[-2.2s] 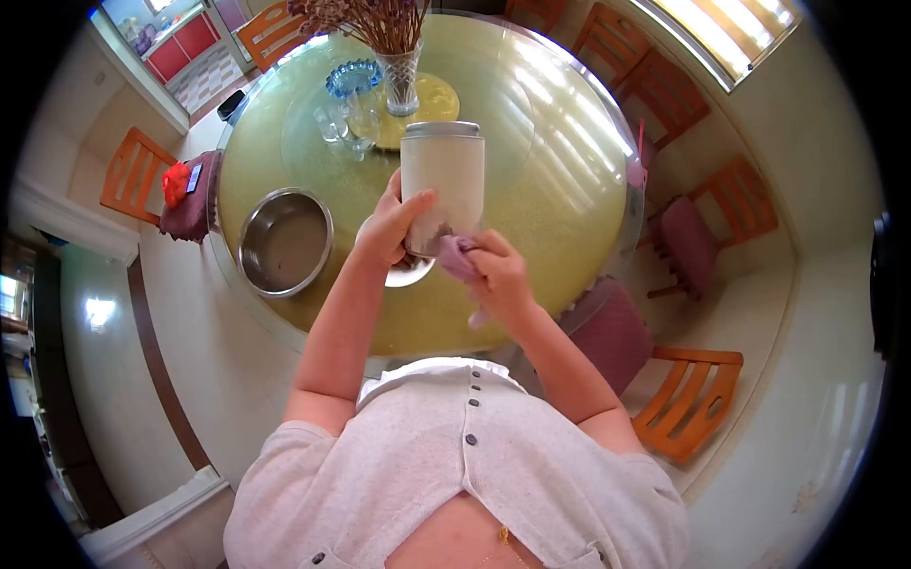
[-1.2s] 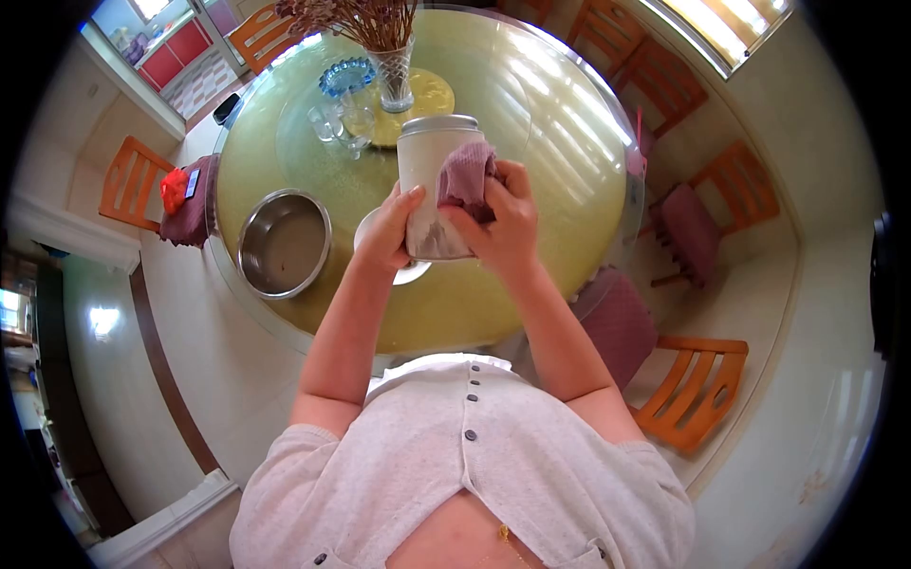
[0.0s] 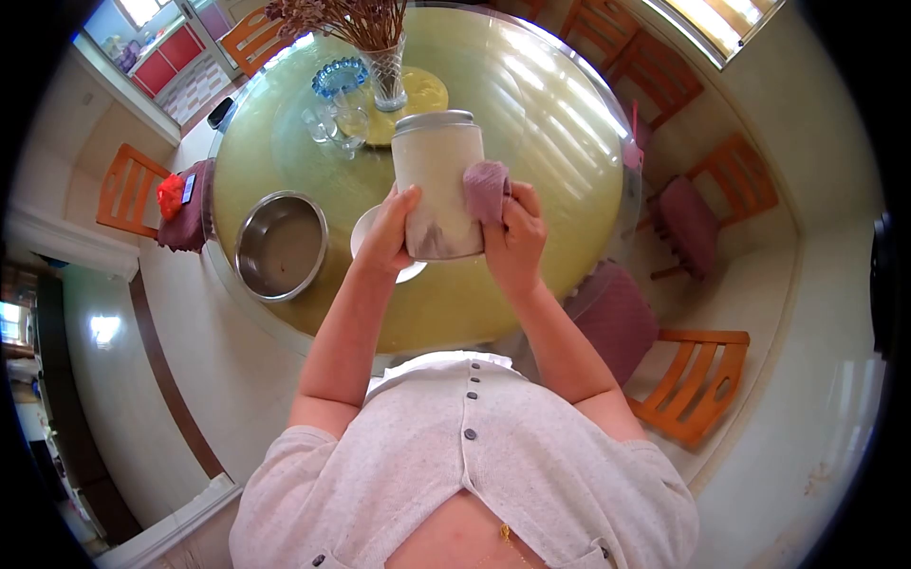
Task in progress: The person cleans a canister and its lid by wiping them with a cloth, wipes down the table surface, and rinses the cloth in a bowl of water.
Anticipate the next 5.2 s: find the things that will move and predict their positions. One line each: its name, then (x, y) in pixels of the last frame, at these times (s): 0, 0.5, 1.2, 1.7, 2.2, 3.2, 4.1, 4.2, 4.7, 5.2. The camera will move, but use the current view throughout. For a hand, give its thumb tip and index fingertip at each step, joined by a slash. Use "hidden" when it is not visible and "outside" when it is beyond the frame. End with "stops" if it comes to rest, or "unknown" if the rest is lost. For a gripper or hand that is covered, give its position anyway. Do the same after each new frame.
white canister with silver lid: (440, 185) (450, 182) (465, 204) (461, 286) (353, 309) (334, 309) stops
mauve cloth: (485, 189) (516, 183) (503, 259) (489, 326) (391, 326) (291, 250) (288, 263) (290, 256) (278, 251) (279, 257)
left hand: (413, 189)/(428, 175) (435, 183)/(427, 158) (476, 242)/(440, 190) (460, 310)/(433, 265) (366, 335)/(324, 303) (279, 266)/(284, 254) (287, 247)/(289, 245) (284, 248)/(290, 243) (275, 243)/(280, 242) (272, 240)/(278, 240)
right hand: (491, 210)/(486, 199) (512, 180)/(509, 177) (514, 232)/(506, 222) (486, 290)/(477, 288) (378, 304)/(373, 308) (290, 246)/(291, 242) (274, 238)/(284, 242) (280, 234)/(290, 237) (259, 248)/(269, 253) (266, 239)/(264, 234)

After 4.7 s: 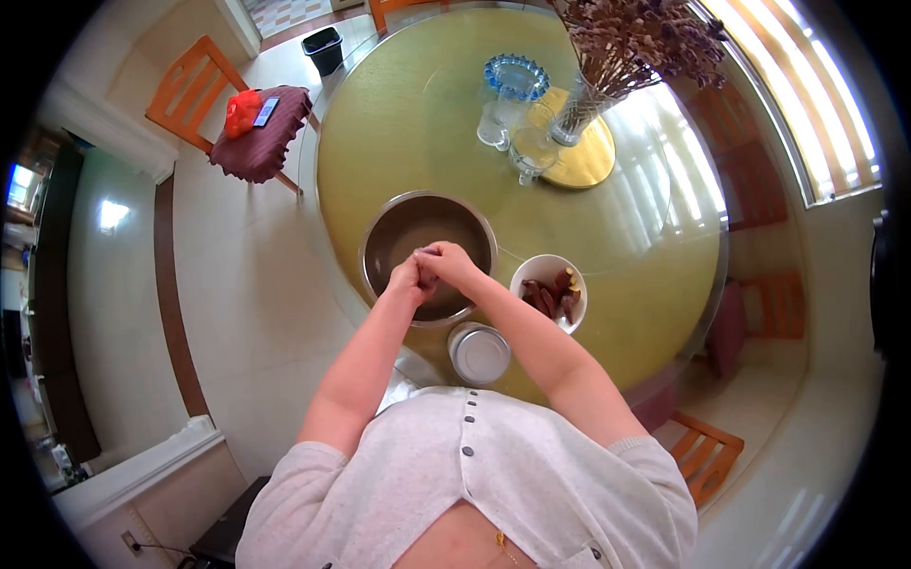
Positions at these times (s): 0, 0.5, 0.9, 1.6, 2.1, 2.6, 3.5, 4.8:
left hand: (416, 247)/(427, 251) (436, 256)/(441, 258) (454, 286)/(449, 283) (432, 274)/(429, 278) (450, 286)/(441, 282) (443, 274)/(437, 280) (414, 263)/(412, 255) (375, 237)/(407, 226)
right hand: (414, 259)/(418, 265) (426, 251)/(421, 241) (425, 243)/(415, 238) (416, 235)/(425, 243) (412, 253)/(404, 251) (419, 233)/(413, 243) (447, 219)/(443, 240) (480, 233)/(474, 233)

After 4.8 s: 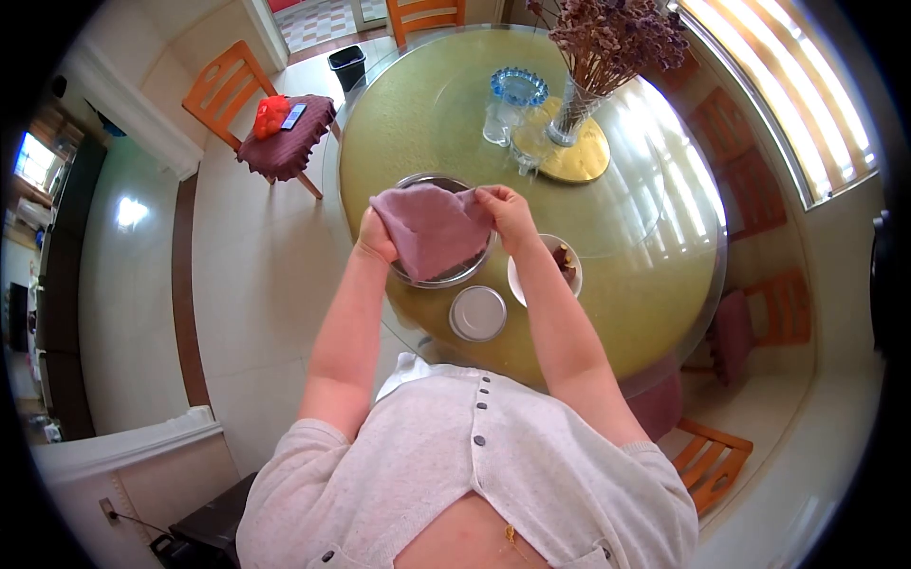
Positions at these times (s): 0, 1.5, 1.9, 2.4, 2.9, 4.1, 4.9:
white canister with silver lid: (477, 313) (477, 313) (477, 313) (477, 313) (477, 313) (499, 314) (714, 322)
mauve cloth: (431, 228) (511, 262) (586, 317) (589, 360) (584, 356) (573, 348) (741, 337)
left hand: (389, 193)/(417, 185) (446, 254)/(451, 250) (591, 343)/(588, 323) (564, 344)/(564, 347) (531, 300)/(535, 300) (512, 338)/(479, 304) (715, 337)/(707, 300)
right hand: (477, 189)/(473, 192) (571, 252)/(558, 249) (604, 324)/(581, 314) (602, 353)/(591, 347) (596, 349)/(585, 344) (580, 344)/(572, 335) (727, 345)/(754, 305)

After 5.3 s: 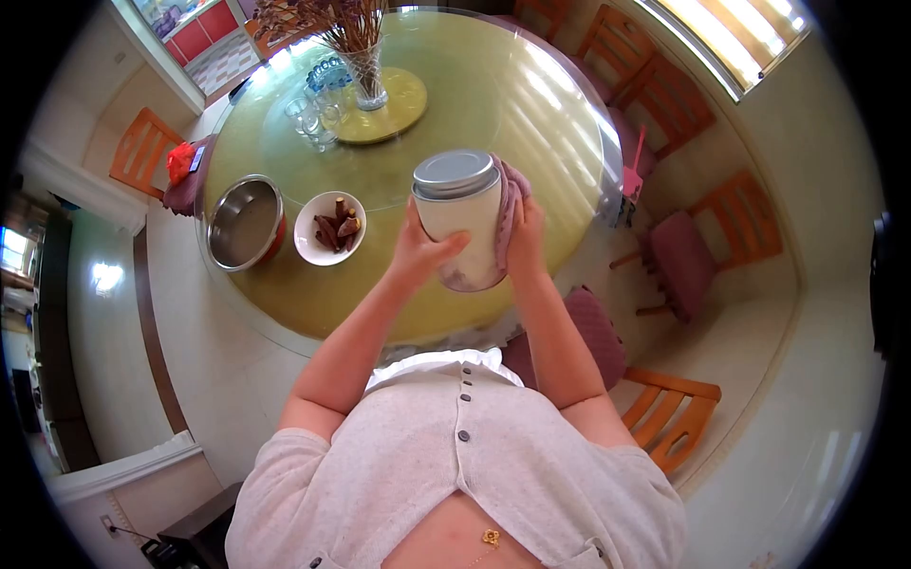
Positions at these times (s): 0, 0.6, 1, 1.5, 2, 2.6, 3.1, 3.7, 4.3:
white canister with silver lid: (461, 218) (429, 207) (413, 202) (413, 202) (405, 199) (399, 203) (401, 202) (388, 195) (397, 204)
mauve cloth: (510, 206) (465, 177) (442, 178) (462, 176) (444, 186) (416, 165) (418, 227) (410, 233) (412, 223)
left hand: (467, 237)/(442, 188) (443, 217)/(412, 183) (424, 208)/(397, 179) (416, 211)/(396, 176) (408, 197)/(389, 173) (379, 189)/(392, 176) (374, 188)/(391, 178) (368, 184)/(380, 177) (380, 190)/(392, 179)
right hand: (513, 190)/(507, 162) (463, 174)/(467, 162) (444, 174)/(451, 166) (463, 160)/(465, 157) (445, 195)/(448, 181) (409, 174)/(417, 156) (429, 229)/(415, 212) (418, 241)/(407, 223) (422, 226)/(411, 206)

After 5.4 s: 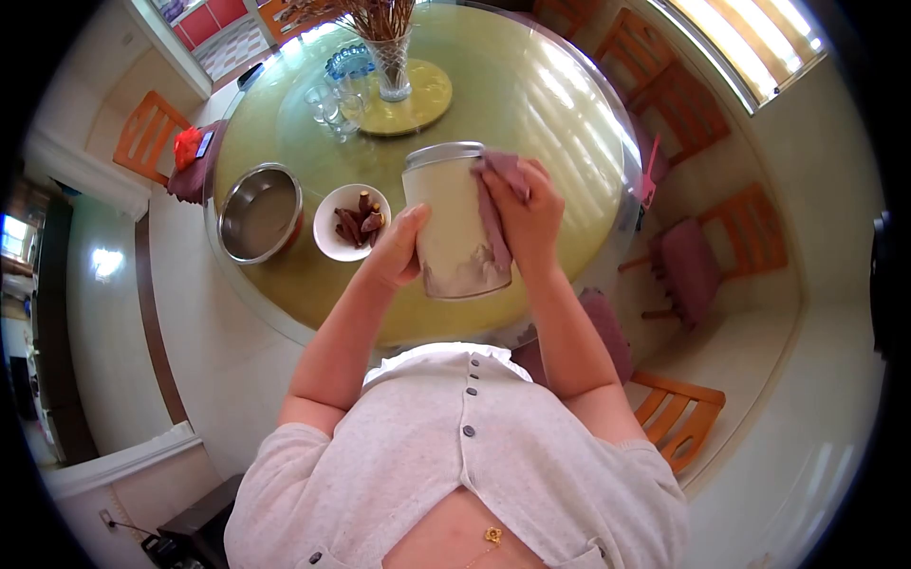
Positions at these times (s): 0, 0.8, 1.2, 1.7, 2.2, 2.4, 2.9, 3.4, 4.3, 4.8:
white canister with silver lid: (455, 220) (461, 207) (443, 195) (458, 191) (455, 185) (484, 193) (472, 198) (467, 200) (459, 188) (461, 192)
mauve cloth: (497, 196) (489, 175) (461, 229) (518, 189) (506, 185) (537, 183) (530, 162) (512, 153) (493, 158) (480, 182)
left hand: (423, 201)/(452, 200) (458, 195)/(443, 175) (440, 183)/(426, 169) (468, 221)/(422, 157) (474, 209)/(417, 155) (466, 207)/(444, 171) (449, 209)/(464, 189) (456, 218)/(456, 190) (464, 211)/(441, 172) (462, 213)/(440, 178)
right hand: (488, 176)/(498, 172) (484, 154)/(493, 142) (462, 235)/(459, 211) (519, 176)/(522, 165) (478, 213)/(503, 169) (502, 197)/(546, 154) (522, 182)/(519, 163) (510, 180)/(512, 159) (498, 182)/(496, 157) (485, 202)/(484, 176)

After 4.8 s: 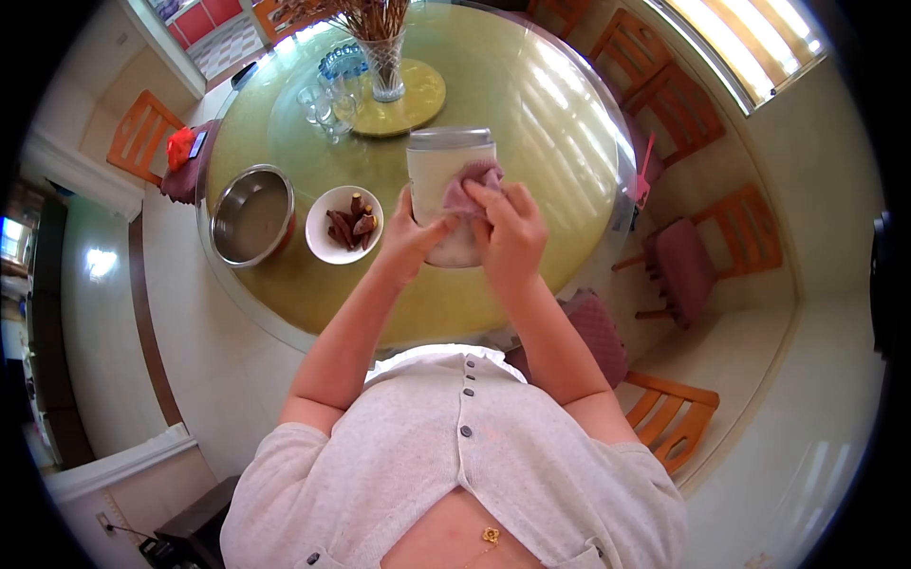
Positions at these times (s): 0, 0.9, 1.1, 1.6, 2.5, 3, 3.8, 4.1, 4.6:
mauve cloth: (471, 188) (480, 165) (460, 205) (475, 178) (489, 174) (519, 163) stops
left hand: (453, 218)/(431, 182) (456, 224)/(427, 183) (450, 212)/(425, 175) (454, 210)/(428, 172) (460, 222)/(428, 181) (465, 228)/(431, 182) stops
right hand: (476, 207)/(475, 182) (477, 186)/(485, 167) (468, 220)/(468, 203) (480, 204)/(478, 167) (488, 188)/(491, 163) (492, 172)/(510, 150) (491, 173)/(510, 154) (487, 172)/(500, 156) (484, 176)/(505, 155)

